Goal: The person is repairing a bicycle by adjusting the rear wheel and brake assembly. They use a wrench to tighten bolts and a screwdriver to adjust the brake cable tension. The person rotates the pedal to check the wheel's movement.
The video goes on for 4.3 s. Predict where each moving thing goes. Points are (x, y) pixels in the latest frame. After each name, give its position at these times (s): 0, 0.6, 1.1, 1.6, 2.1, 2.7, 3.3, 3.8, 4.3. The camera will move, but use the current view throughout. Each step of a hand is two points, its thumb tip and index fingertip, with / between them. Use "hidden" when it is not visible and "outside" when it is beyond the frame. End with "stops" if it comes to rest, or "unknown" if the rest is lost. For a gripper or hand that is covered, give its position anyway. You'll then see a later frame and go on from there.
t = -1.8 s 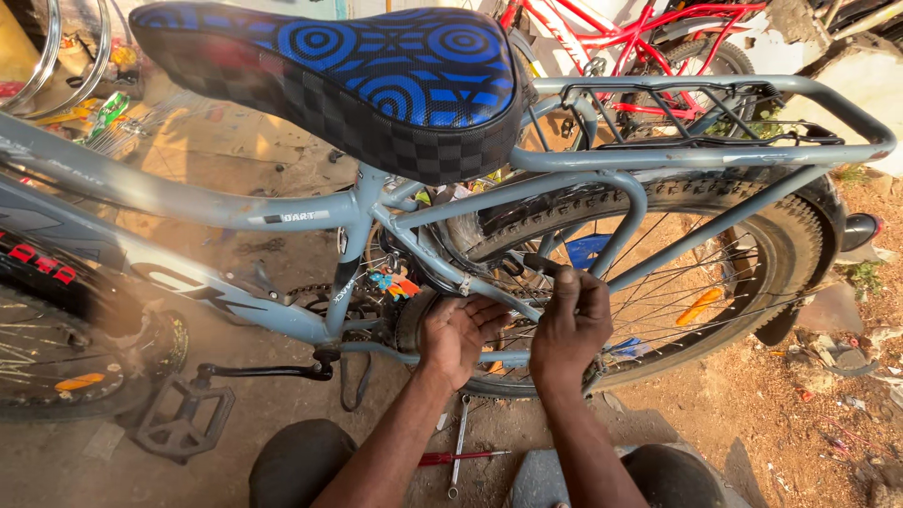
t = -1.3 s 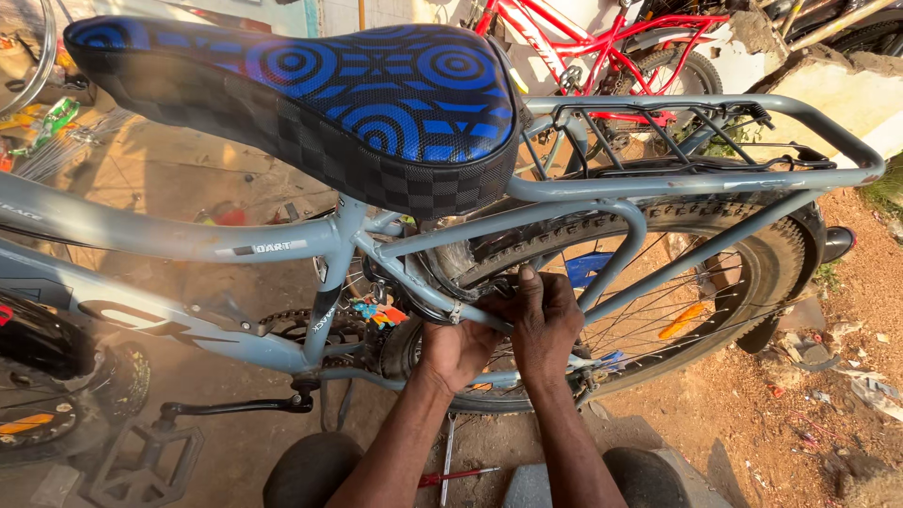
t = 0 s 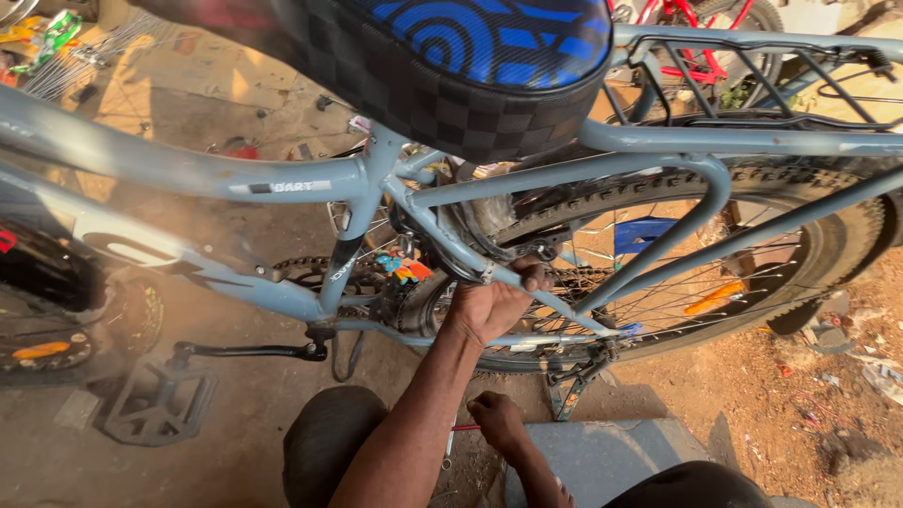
small metal nut: hidden (496, 397) hidden hidden hidden hidden (539, 243) (539, 246) hidden
left hand: (490, 243)/(523, 266) (486, 244)/(531, 263) (486, 241)/(521, 266) (488, 246)/(525, 239) (487, 243)/(527, 239) (491, 241)/(525, 245) (485, 243)/(529, 240) (489, 241)/(524, 242) (489, 239)/(516, 234)
right hand: (475, 403)/(475, 410) (490, 410)/(485, 395) (540, 378)/(529, 368) (537, 250)/(549, 232) (536, 253)/(547, 238) (531, 246)/(550, 242) (533, 264)/(551, 254) (536, 255)/(556, 241) (539, 245)/(553, 238)

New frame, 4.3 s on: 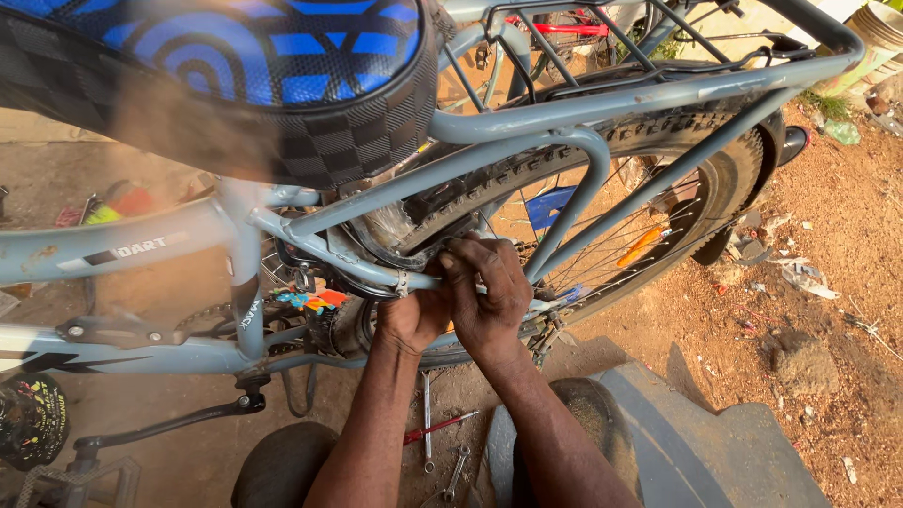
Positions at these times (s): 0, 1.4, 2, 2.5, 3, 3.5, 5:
small open-end steel wrench: (456, 473) (456, 473) (456, 473) (483, 399) (539, 245) (480, 253) (467, 263)
black brake pad: (449, 237) (443, 219) (450, 225) (457, 223) (463, 224) stops
left hand: (407, 250)/(437, 239) (409, 238)/(442, 241) (414, 241)/(446, 254) (408, 250)/(451, 250) (414, 251)/(458, 251) stops
right hand: (447, 253)/(458, 245) (475, 292)/(473, 287) (460, 430)/(464, 415) (445, 429)/(448, 426) (567, 283)/(562, 262) (528, 257)/(515, 245) (493, 264)/(496, 265)

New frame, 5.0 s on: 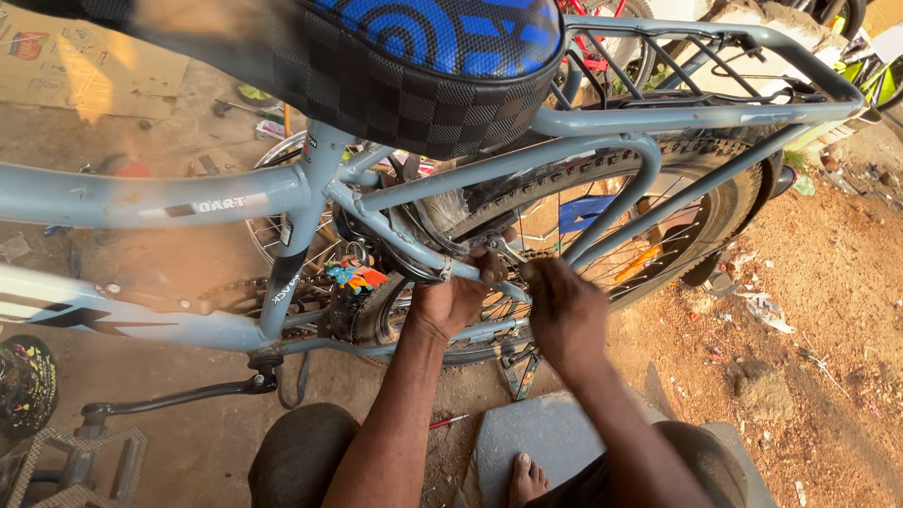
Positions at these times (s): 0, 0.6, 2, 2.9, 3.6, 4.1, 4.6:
small open-end steel wrench: (512, 255) (428, 371) hidden hidden hidden hidden hidden
black brake pad: (488, 227) (486, 208) (489, 226) hidden hidden (495, 220) (495, 217)
left hand: (445, 238)/(482, 246) (438, 259)/(467, 254) (487, 274)/(489, 248) (487, 261)/(483, 216) (473, 242)/(491, 233) (479, 271)/(494, 251) (496, 278)/(482, 260)
right hand: (525, 261)/(525, 264) (414, 388)/(412, 387) (530, 332)/(528, 329) (489, 204)/(477, 179) (462, 227)/(464, 201) (450, 245)/(461, 216) (441, 228)/(445, 192)

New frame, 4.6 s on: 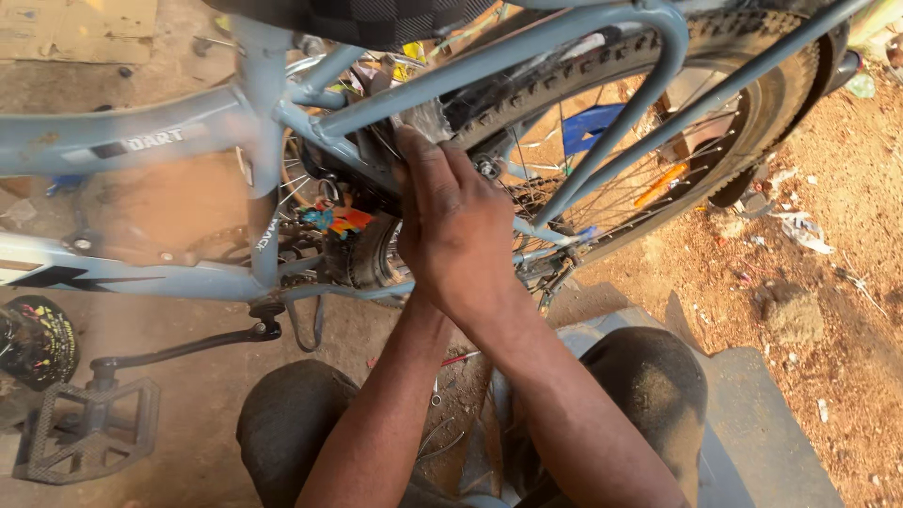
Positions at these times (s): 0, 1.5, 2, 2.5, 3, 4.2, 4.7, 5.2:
small open-end steel wrench: hidden (442, 148) (418, 134) (432, 132) (447, 129) (437, 136) (424, 119) (411, 121)
left hand: (489, 220)/(475, 201) (466, 186)/(479, 200) (490, 191)/(484, 164) (479, 223)/(470, 201) (463, 207)/(461, 168) (468, 201)/(458, 176) (474, 205)/(465, 161) (466, 184)/(466, 160)
right hand: (397, 158)/(392, 110) (457, 188)/(458, 166) (452, 169)/(445, 140) (386, 172)/(384, 127) (467, 159)/(470, 132) (458, 169)/(458, 148) (449, 143)/(441, 122) (445, 170)/(430, 134)

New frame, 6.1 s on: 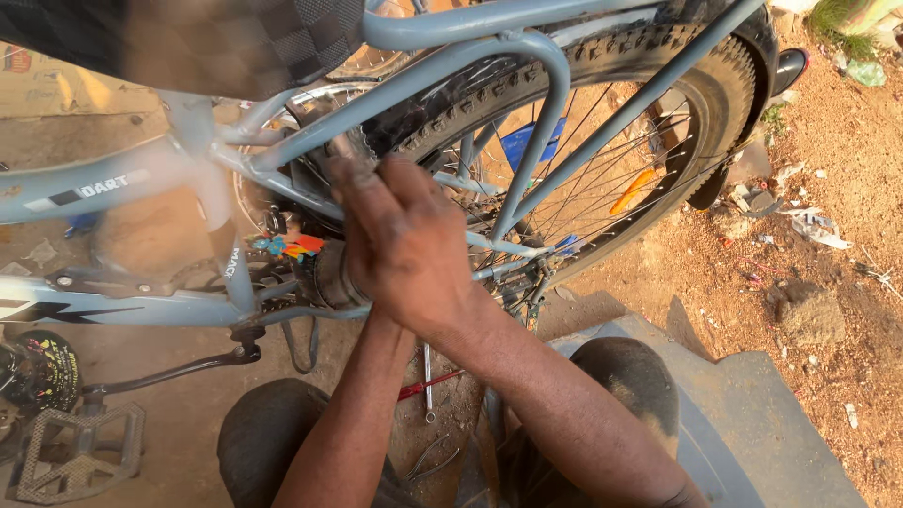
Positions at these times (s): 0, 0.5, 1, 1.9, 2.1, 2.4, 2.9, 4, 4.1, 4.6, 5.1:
small open-end steel wrench: (344, 150) (370, 130) (365, 153) (352, 132) (349, 128) (517, 134) (664, 144) (473, 236) (462, 233) (478, 212) (460, 220)
bicycle rear wheel: (543, 169) (543, 169) (543, 169) (543, 169) (543, 169) (543, 169) (543, 169) (558, 183) (552, 179) (538, 178) (538, 178)
left hand: (394, 217)/(418, 196) (426, 228)/(422, 176) (418, 210)/(422, 179) (450, 219)/(429, 187) (426, 207)/(415, 187) (436, 213)/(432, 200) (466, 250)/(424, 211) (439, 286)/(439, 285) (424, 253)/(441, 258) (373, 206)/(428, 198) (379, 206)/(462, 209)
right hand: (349, 203)/(332, 157) (410, 159)/(386, 129) (376, 172)/(378, 147) (349, 182)/(348, 172) (388, 168)/(365, 131) (544, 159)/(532, 143) (637, 162)/(619, 146) (477, 241)/(470, 226) (469, 245)/(462, 230) (478, 224)/(462, 215) (467, 234)/(453, 235)

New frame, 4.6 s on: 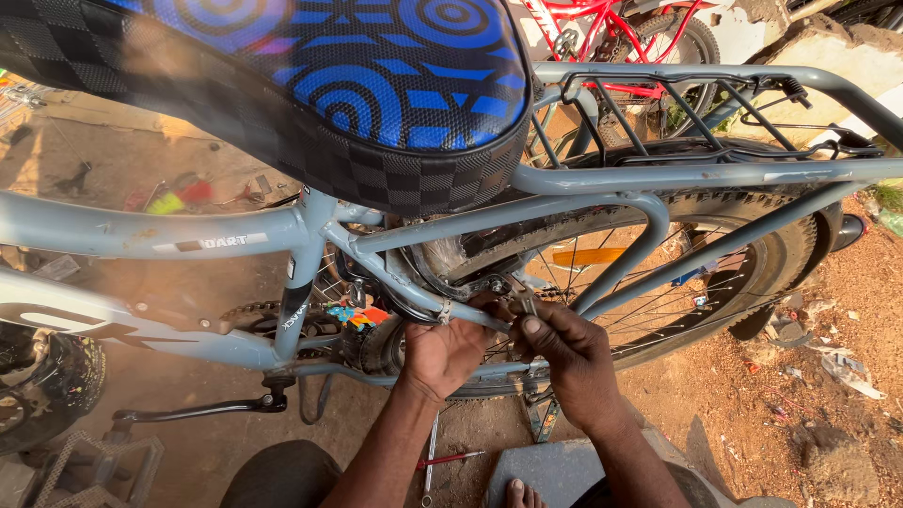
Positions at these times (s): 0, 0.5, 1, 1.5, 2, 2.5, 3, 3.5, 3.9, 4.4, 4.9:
small open-end steel wrench: (529, 310) (508, 311) (502, 306) (502, 303) (504, 289) (498, 297) (537, 308) (519, 298) (508, 295) stops
left hand: (429, 285)/(482, 286) (432, 283)/(511, 300) (423, 285)/(502, 303) (434, 276)/(497, 287) (422, 272)/(499, 299) (445, 277)/(498, 289) (426, 278)/(469, 297) (422, 287)/(485, 285) (431, 271)/(495, 261) (429, 278)/(493, 277) (437, 274)/(486, 264)
right hand: (529, 323)/(512, 309) (514, 327)/(498, 323) (511, 321)/(497, 320) (509, 315)/(501, 317) (518, 303)/(526, 299) (504, 302)/(497, 311) (542, 325)/(541, 308) (542, 311)/(541, 297) (530, 306)/(532, 300) (528, 303)/(531, 305) (522, 308)/(522, 312)

